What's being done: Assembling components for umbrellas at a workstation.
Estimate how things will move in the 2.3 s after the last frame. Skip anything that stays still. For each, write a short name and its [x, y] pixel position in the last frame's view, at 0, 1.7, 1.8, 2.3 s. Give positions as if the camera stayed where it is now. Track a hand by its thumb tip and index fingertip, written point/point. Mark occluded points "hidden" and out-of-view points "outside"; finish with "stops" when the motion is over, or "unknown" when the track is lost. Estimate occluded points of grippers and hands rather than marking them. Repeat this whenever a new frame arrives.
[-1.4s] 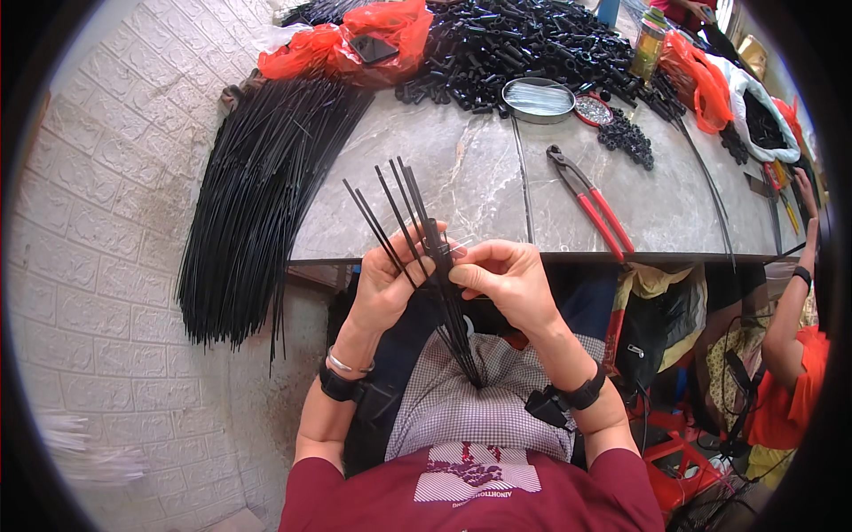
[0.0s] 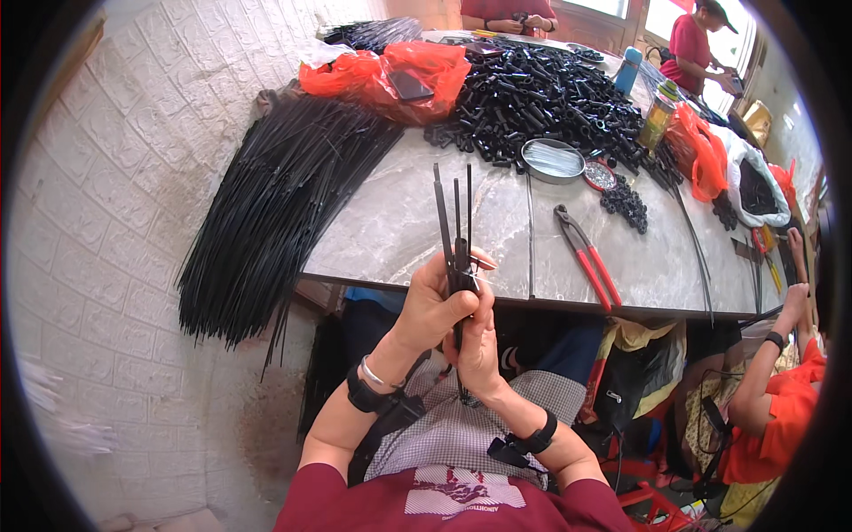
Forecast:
bundle of black umbrella ribs with hub and wire: [461, 275] [428, 284] [430, 285] [405, 264]
left hand: [476, 297]/[490, 259] [398, 291]/[443, 232] [399, 296]/[444, 236] [382, 284]/[440, 249]
right hand: [483, 318]/[448, 339] [441, 313]/[449, 268] [441, 314]/[443, 280] [497, 277]/[514, 243]

